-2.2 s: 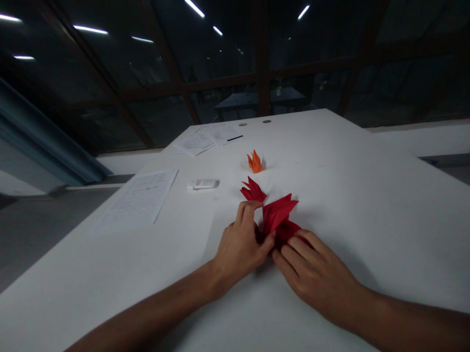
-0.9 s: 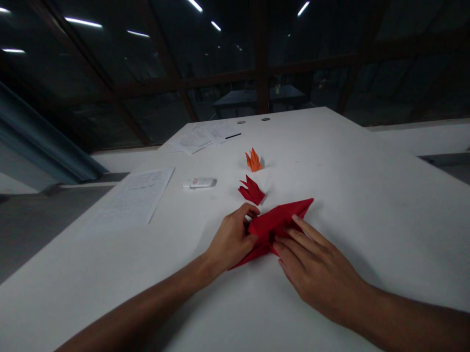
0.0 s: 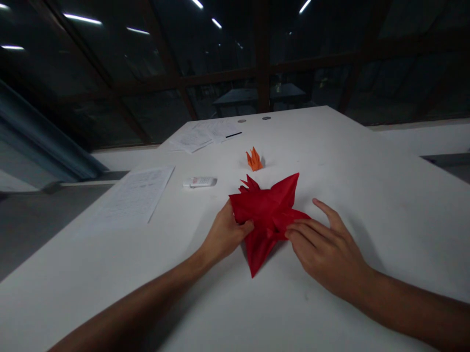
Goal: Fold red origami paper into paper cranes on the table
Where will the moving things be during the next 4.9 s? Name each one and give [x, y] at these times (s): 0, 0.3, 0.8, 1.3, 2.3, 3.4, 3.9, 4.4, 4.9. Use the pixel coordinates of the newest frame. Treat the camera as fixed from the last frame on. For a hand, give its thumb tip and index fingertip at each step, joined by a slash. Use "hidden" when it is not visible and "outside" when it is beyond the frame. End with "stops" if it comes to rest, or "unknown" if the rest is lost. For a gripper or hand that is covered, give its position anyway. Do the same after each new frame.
red origami paper sheet: [269, 217] [270, 217] [279, 217] [273, 220] [279, 237] [279, 236] [273, 217] [273, 210] [275, 213]
left hand: [251, 221]/[252, 205] [251, 221]/[246, 189] [261, 235]/[275, 233] [267, 233]/[269, 226] [271, 251]/[279, 237] [261, 232]/[274, 226] [242, 227]/[260, 210] [259, 227]/[257, 218] [258, 231]/[261, 224]
right hand: [294, 237]/[287, 239] [295, 238]/[287, 237] [291, 248]/[282, 244] [286, 257]/[273, 244] [293, 233]/[289, 228] [301, 217]/[291, 222] [300, 203]/[292, 208] [302, 211]/[297, 205] [299, 230]/[288, 218]

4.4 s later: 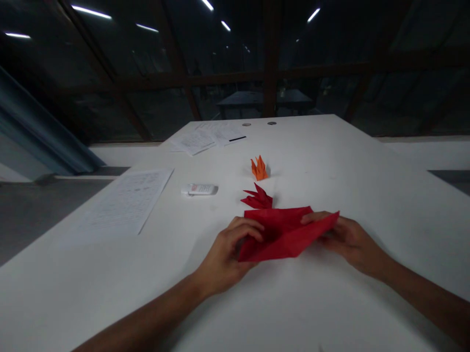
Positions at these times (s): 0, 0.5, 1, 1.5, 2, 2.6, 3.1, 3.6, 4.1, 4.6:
red origami paper sheet: [283, 235] [285, 237] [286, 224] [283, 221] [280, 225] [276, 231] [274, 229] [273, 230] [279, 236] [279, 236]
left hand: [267, 256]/[265, 245] [265, 258]/[269, 250] [261, 236]/[265, 236] [255, 228]/[247, 208] [264, 251]/[277, 238] [264, 248]/[271, 241] [266, 252]/[271, 246] [263, 252]/[270, 254] [273, 264]/[277, 257] [263, 249]/[268, 235]
right hand: [317, 238]/[311, 230] [313, 261]/[300, 245] [312, 230]/[313, 243] [315, 223]/[319, 194] [315, 238]/[295, 234] [324, 249]/[295, 230] [309, 239]/[295, 237] [312, 242]/[298, 234] [321, 222]/[308, 221] [326, 225]/[309, 218]

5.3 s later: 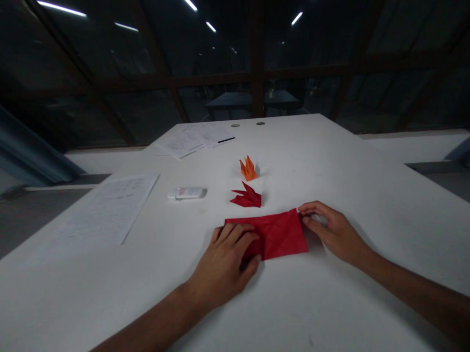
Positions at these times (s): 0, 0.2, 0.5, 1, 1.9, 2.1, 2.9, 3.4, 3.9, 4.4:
red origami paper sheet: [267, 237] [267, 235] [267, 234] [267, 230] [266, 223] [266, 222] [268, 242] [271, 243] [274, 238] [277, 232]
left hand: [256, 256]/[262, 240] [256, 256]/[262, 241] [255, 254]/[261, 241] [249, 240]/[243, 210] [251, 250]/[258, 235] [254, 252]/[262, 238] [253, 253]/[262, 240] [258, 263]/[264, 231] [254, 271]/[270, 241] [266, 272]/[270, 259]
right hand: [305, 217]/[299, 211] [303, 218]/[297, 211] [303, 215]/[296, 217] [299, 224]/[302, 234] [301, 222]/[297, 220] [304, 223]/[297, 206] [293, 276]/[271, 254] [292, 275]/[279, 250] [289, 260]/[295, 257] [305, 222]/[307, 218]

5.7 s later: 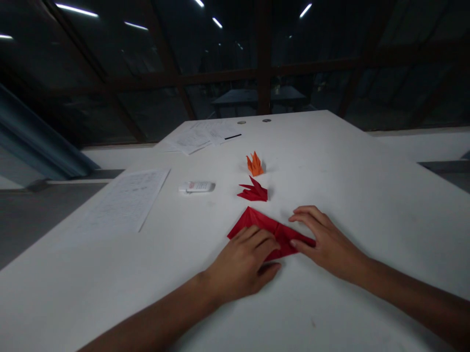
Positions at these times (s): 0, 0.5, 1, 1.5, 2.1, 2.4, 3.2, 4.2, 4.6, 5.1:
red origami paper sheet: [273, 233] [270, 227] [270, 233] [273, 232] [277, 233] [285, 237] [284, 258] [281, 255] [281, 268] [280, 249]
left hand: [277, 268]/[281, 251] [249, 229]/[253, 231] [251, 222]/[252, 214] [259, 245]/[257, 220] [277, 264]/[276, 244] [273, 254]/[274, 251] [273, 258]/[277, 253] [278, 271]/[280, 235] [270, 258]/[273, 227] [250, 247]/[276, 237]
right hand: [296, 239]/[289, 223] [321, 211]/[303, 204] [304, 243]/[288, 225] [299, 278]/[279, 255] [295, 256]/[284, 251] [298, 240]/[292, 221] [289, 252]/[285, 253] [291, 261]/[288, 262] [293, 268]/[294, 264] [310, 242]/[296, 240]

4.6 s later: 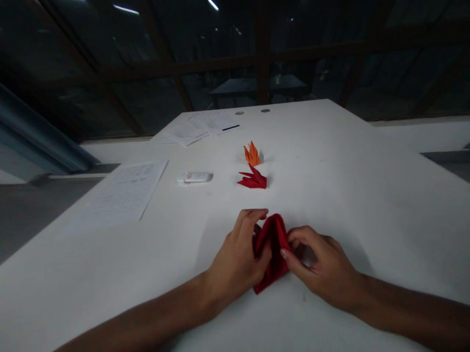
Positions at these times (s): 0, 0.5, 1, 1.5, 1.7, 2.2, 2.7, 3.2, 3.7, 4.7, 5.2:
red origami paper sheet: [273, 251] [273, 233] [270, 230] [271, 229] [271, 229] [268, 233] [269, 235] [272, 241] [272, 245] [275, 251] [275, 249]
left hand: [264, 242]/[267, 214] [245, 233]/[269, 222] [249, 226]/[264, 224] [258, 225]/[255, 210] [259, 225]/[255, 211] [255, 225]/[256, 212] [250, 227]/[264, 217] [255, 233]/[270, 227] [262, 236]/[274, 233] [243, 249]/[278, 239] [249, 246]/[271, 239]
right hand: [285, 251]/[286, 247] [302, 227]/[289, 225] [297, 216]/[288, 222] [290, 221]/[290, 213] [291, 222]/[289, 216] [290, 224]/[286, 222] [295, 220]/[284, 221] [295, 239]/[280, 236] [285, 240]/[280, 244] [280, 266]/[279, 250] [281, 266]/[277, 249]

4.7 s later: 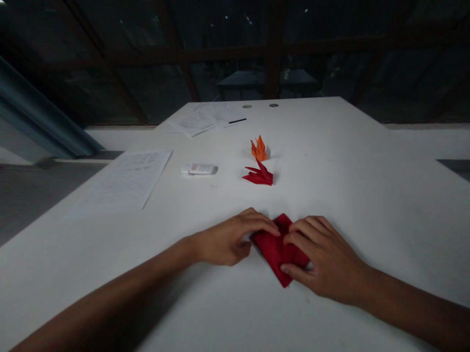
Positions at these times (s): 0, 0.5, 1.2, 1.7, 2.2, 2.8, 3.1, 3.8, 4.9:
left hand: [247, 245]/[285, 237] [254, 242]/[278, 237] [260, 243]/[276, 237] [271, 237]/[274, 234] [255, 241]/[276, 231] [269, 239]/[277, 223] [272, 240]/[278, 231] [269, 243]/[278, 235] [268, 240]/[278, 214]
right hand: [285, 265]/[284, 248] [286, 265]/[282, 247] [286, 263]/[283, 247] [286, 263]/[281, 247] [285, 262]/[275, 248] [284, 263]/[276, 246] [284, 266]/[275, 250] [281, 279]/[272, 255] [295, 240]/[289, 210]

